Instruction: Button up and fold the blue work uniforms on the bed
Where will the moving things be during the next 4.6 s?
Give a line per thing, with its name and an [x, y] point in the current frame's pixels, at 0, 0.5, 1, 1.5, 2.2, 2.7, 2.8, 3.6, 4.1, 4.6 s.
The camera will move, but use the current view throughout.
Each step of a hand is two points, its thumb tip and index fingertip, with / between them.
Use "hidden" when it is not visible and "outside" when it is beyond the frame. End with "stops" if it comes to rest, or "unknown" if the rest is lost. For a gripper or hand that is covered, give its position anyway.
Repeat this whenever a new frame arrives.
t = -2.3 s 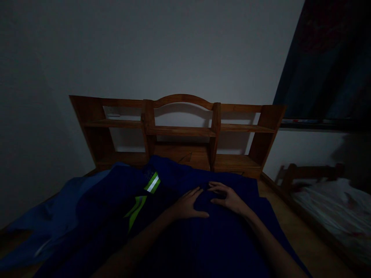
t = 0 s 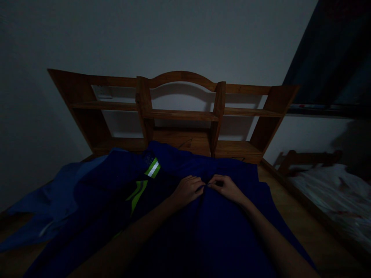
dark blue work jacket with reflective stripes: [180, 215] [180, 215] [180, 215] [179, 209] [183, 210] [178, 207] stops
left hand: [204, 188]/[206, 187] [204, 189]/[208, 185] [204, 184]/[208, 183] [202, 182]/[205, 183] [244, 197]/[243, 196] [242, 195]/[243, 194] [242, 196]/[242, 194] [241, 197]/[244, 196] [241, 196]/[246, 192] [241, 196]/[247, 192]
right hand: [211, 185]/[209, 187] [210, 185]/[211, 186] [211, 184]/[212, 186] [226, 193]/[218, 186] [249, 198]/[247, 197] [249, 196]/[247, 196] [248, 196]/[247, 196] [250, 192]/[247, 192] stops

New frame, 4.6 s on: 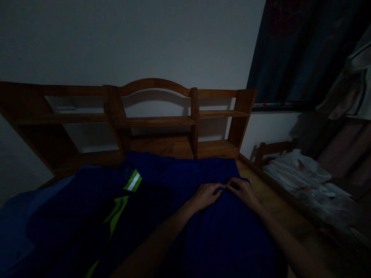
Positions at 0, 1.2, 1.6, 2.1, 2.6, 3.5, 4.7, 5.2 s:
left hand: [222, 192]/[227, 187] [221, 191]/[224, 190] [220, 188]/[223, 191] [223, 192]/[224, 194] [223, 193]/[224, 190] [219, 189]/[224, 185] [206, 177]/[207, 176] [205, 178]/[206, 177]
right hand: [228, 186]/[227, 187] [227, 187]/[227, 188] [231, 179]/[231, 182] [253, 195]/[250, 193] [246, 200]/[244, 191] [248, 195]/[245, 192] [209, 174]/[208, 174] [209, 178]/[207, 171]

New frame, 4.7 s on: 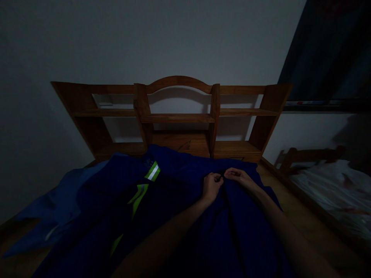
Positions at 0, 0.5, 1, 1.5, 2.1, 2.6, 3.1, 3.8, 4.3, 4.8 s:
left hand: [222, 178]/[224, 177] [221, 179]/[222, 178] [220, 178]/[222, 177] [220, 178]/[222, 177] [223, 177]/[225, 176] [224, 177]/[225, 176] [222, 177]/[222, 175] [220, 175]/[222, 174] [215, 174]/[216, 169] [217, 172]/[218, 169]
right hand: [226, 175]/[225, 175] [226, 179]/[224, 172] [226, 179]/[226, 175] [227, 178]/[226, 172] [229, 173]/[229, 174] [228, 174]/[226, 173] [228, 174]/[226, 174] [227, 176]/[230, 172] stops

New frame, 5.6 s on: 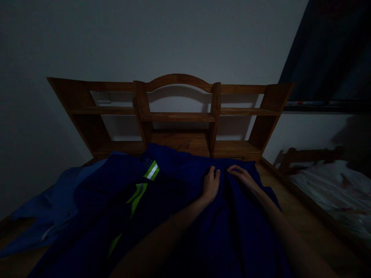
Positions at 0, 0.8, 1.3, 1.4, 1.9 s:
left hand: [219, 170]/[220, 171] [219, 172]/[219, 171] [224, 180]/[219, 169] [216, 185]/[206, 165] [187, 205]/[188, 184]
right hand: [230, 172]/[229, 171] [229, 172]/[227, 173] [240, 167]/[235, 175] [240, 167]/[235, 176] [241, 167]/[235, 172]

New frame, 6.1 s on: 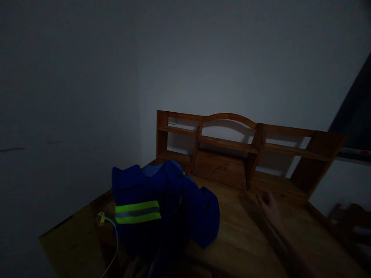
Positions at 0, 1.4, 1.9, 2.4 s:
dark blue work jacket with reflective stripes: hidden [164, 223] [159, 213] hidden
light blue work shirt: [152, 169] [154, 173] [187, 163] [270, 165]
right hand: [258, 195]/[259, 195] [174, 175]/[185, 166] [196, 151]/[198, 145] [334, 112]/[333, 103]

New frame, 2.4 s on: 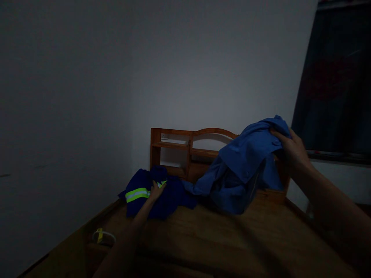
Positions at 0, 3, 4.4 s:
light blue work shirt: [242, 167] [251, 244] [237, 237]
right hand: [272, 130]/[273, 124] [317, 200]/[310, 197] [238, 192]/[242, 159]

